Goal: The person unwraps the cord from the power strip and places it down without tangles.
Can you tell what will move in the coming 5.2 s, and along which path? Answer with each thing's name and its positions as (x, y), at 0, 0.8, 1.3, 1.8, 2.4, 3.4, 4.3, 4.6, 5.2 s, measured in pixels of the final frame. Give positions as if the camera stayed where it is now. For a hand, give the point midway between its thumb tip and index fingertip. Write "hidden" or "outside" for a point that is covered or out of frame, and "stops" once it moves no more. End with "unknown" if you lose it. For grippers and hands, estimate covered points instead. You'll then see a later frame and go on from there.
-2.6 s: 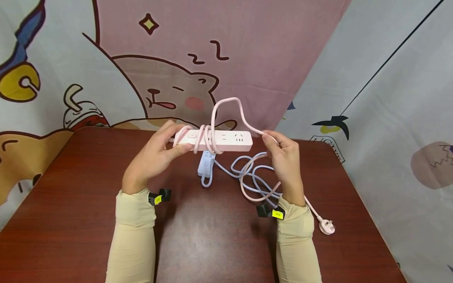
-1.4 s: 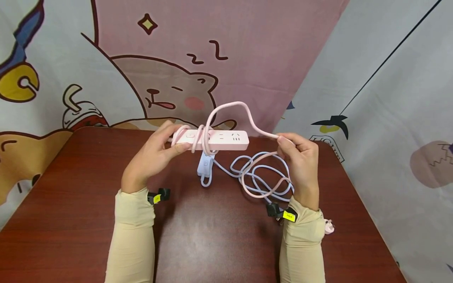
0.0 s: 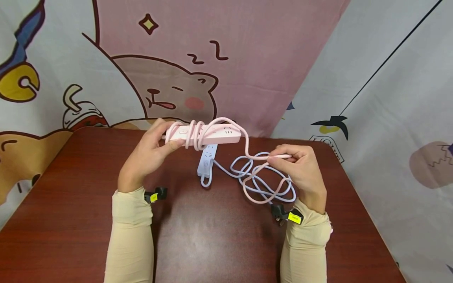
pink power strip with cord: (204, 134) (201, 129) (199, 127) (198, 124) (198, 124) (202, 125) (208, 131) (211, 139) (214, 146)
left hand: (188, 133) (185, 130) (181, 128) (180, 126) (180, 126) (184, 126) (190, 131) (195, 136) (199, 141)
right hand: (274, 159) (266, 177) (262, 179) (259, 172) (262, 170) (261, 163) (262, 153) (263, 149) (266, 144)

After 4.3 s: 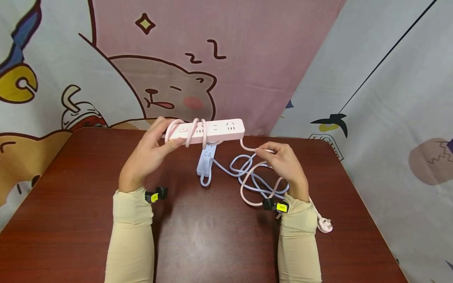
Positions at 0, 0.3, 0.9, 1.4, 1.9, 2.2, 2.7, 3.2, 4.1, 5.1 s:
pink power strip with cord: (206, 131) (209, 139) (213, 146) (222, 156) (224, 157) (224, 155) (216, 149) (205, 142) (201, 132) (196, 124)
left hand: (189, 131) (193, 137) (197, 141) (208, 150) (211, 152) (208, 149) (200, 143) (190, 138) (184, 130) (179, 125)
right hand: (261, 152) (262, 149) (265, 144) (262, 136) (258, 141) (263, 141) (266, 141) (260, 144) (263, 146) (259, 156)

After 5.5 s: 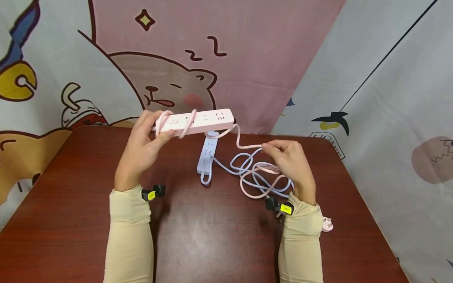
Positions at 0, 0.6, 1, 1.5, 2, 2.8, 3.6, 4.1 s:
pink power strip with cord: (195, 122) (199, 128) (204, 134) (206, 139) (207, 141) (201, 134) (195, 127) (194, 124)
left hand: (178, 122) (182, 127) (188, 131) (190, 136) (191, 138) (186, 132) (180, 126) (178, 125)
right hand: (268, 148) (278, 140) (285, 137) (292, 132) (295, 129) (298, 130) (297, 147) (291, 151)

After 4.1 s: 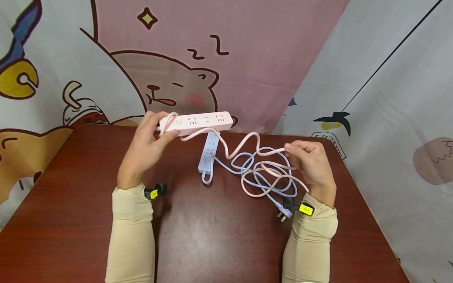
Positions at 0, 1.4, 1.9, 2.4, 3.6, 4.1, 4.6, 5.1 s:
pink power strip with cord: (196, 123) (206, 131) (209, 136) (210, 144) (193, 127) (179, 104) (198, 115) (225, 136)
left hand: (180, 124) (188, 127) (191, 131) (193, 137) (179, 126) (162, 112) (179, 118) (207, 135)
right hand: (293, 151) (289, 141) (296, 134) (307, 131) (335, 144) (304, 162) (272, 162) (262, 141)

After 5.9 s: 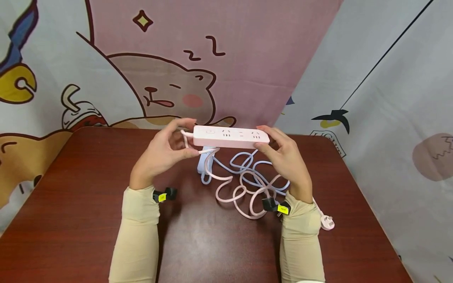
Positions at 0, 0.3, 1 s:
pink power strip with cord: (231, 137) (237, 139) (231, 153)
left hand: (202, 139) (196, 139) (185, 154)
right hand: (261, 137) (266, 138) (256, 152)

